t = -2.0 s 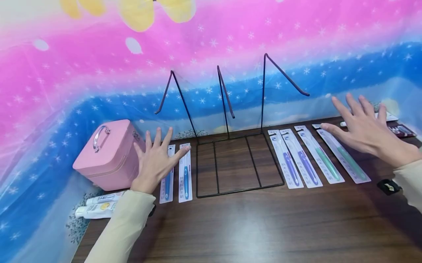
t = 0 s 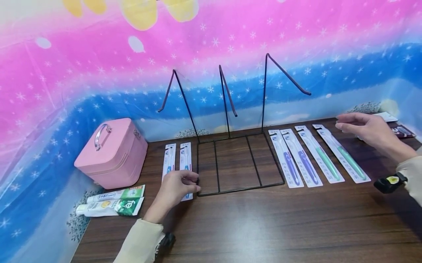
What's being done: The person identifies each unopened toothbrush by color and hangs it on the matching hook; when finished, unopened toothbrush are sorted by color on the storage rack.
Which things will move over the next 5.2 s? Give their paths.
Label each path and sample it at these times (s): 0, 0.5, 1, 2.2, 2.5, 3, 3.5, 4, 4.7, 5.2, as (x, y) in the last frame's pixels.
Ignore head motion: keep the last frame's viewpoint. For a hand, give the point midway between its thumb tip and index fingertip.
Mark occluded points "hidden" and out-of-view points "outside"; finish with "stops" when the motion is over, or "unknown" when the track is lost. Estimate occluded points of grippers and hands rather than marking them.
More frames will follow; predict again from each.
packaged green toothbrush: (341, 153) (341, 153) (340, 153) (345, 143) (336, 133) (322, 121) (316, 121) (310, 125) (292, 119) (281, 107)
right hand: (327, 122) (321, 129) (315, 132) (325, 118) (323, 109) (316, 103) (315, 104) (308, 110) (291, 103) (278, 90)

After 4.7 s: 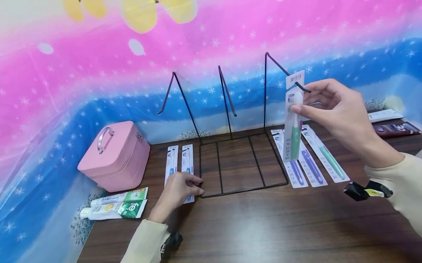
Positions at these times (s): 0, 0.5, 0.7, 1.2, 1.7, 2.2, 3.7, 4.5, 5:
packaged green toothbrush: (294, 118) (283, 106) (278, 100) (272, 94) (268, 92) stops
packaged green toothbrush: (324, 153) (324, 153) (324, 153) (324, 153) (324, 153) (324, 153) (318, 149) (311, 136) (304, 128)
right hand: (293, 102) (279, 89) (274, 84) (268, 77) (280, 87) (298, 109) (301, 129) (306, 113) (313, 108)

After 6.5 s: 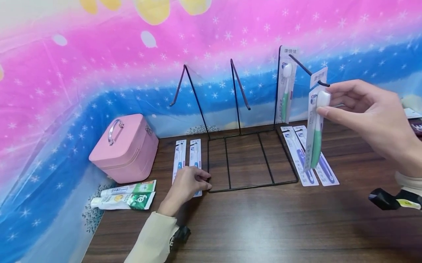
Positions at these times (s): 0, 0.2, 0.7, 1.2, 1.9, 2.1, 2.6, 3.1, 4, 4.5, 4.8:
packaged green toothbrush: (316, 121) (312, 115) (295, 103) (289, 98) (286, 96) (287, 94) (290, 91) stops
packaged purple toothbrush: (322, 162) (322, 162) (322, 162) (322, 162) (322, 162) (322, 162) (322, 162) (322, 162) (317, 155) (326, 147) (326, 140)
right hand: (315, 104) (309, 99) (294, 87) (288, 81) (289, 83) (295, 86) (301, 98) (298, 116) (297, 132) (306, 124) (312, 113)

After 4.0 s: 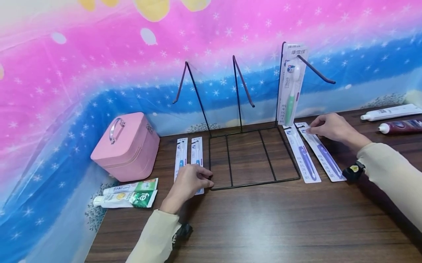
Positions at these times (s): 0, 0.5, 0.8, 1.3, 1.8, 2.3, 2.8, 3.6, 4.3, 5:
packaged purple toothbrush: (320, 151) (330, 143) (330, 135) (338, 118) (355, 106) (336, 119) (291, 135) (263, 142) (254, 129) (245, 109)
right hand: (299, 130) (308, 121) (314, 110) (329, 97) (356, 83) (336, 99) (288, 116) (257, 124) (249, 113) (239, 91)

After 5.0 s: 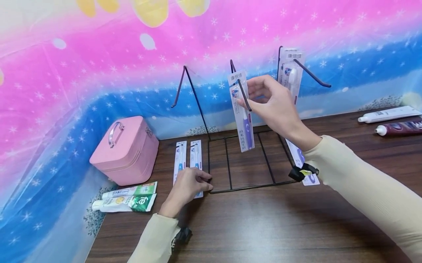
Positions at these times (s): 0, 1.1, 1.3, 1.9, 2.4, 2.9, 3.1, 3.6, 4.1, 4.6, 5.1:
packaged purple toothbrush: (243, 113) (237, 101) (239, 99) (235, 100) stops
packaged purple toothbrush: (299, 156) (299, 156) (299, 156) (299, 156) (299, 156) (299, 156) (299, 156) (299, 156) (293, 155) (300, 153) (308, 146)
right hand: (237, 95) (233, 85) (236, 87) (262, 110) (293, 119) (297, 117) (294, 120) (285, 127) (284, 134) (290, 130) (304, 120)

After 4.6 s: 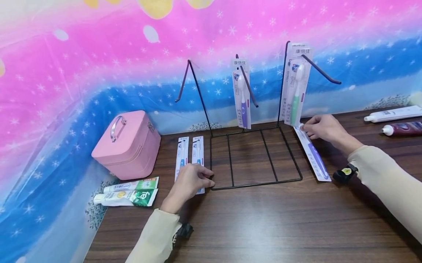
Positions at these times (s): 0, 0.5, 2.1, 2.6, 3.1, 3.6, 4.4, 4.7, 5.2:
packaged purple toothbrush: (312, 151) (324, 143) (347, 115) (291, 137) (267, 142) (258, 136) (247, 109) (246, 106) (246, 101)
right hand: (294, 129) (309, 118) (354, 91) (290, 116) (263, 121) (254, 117) (242, 93) stops

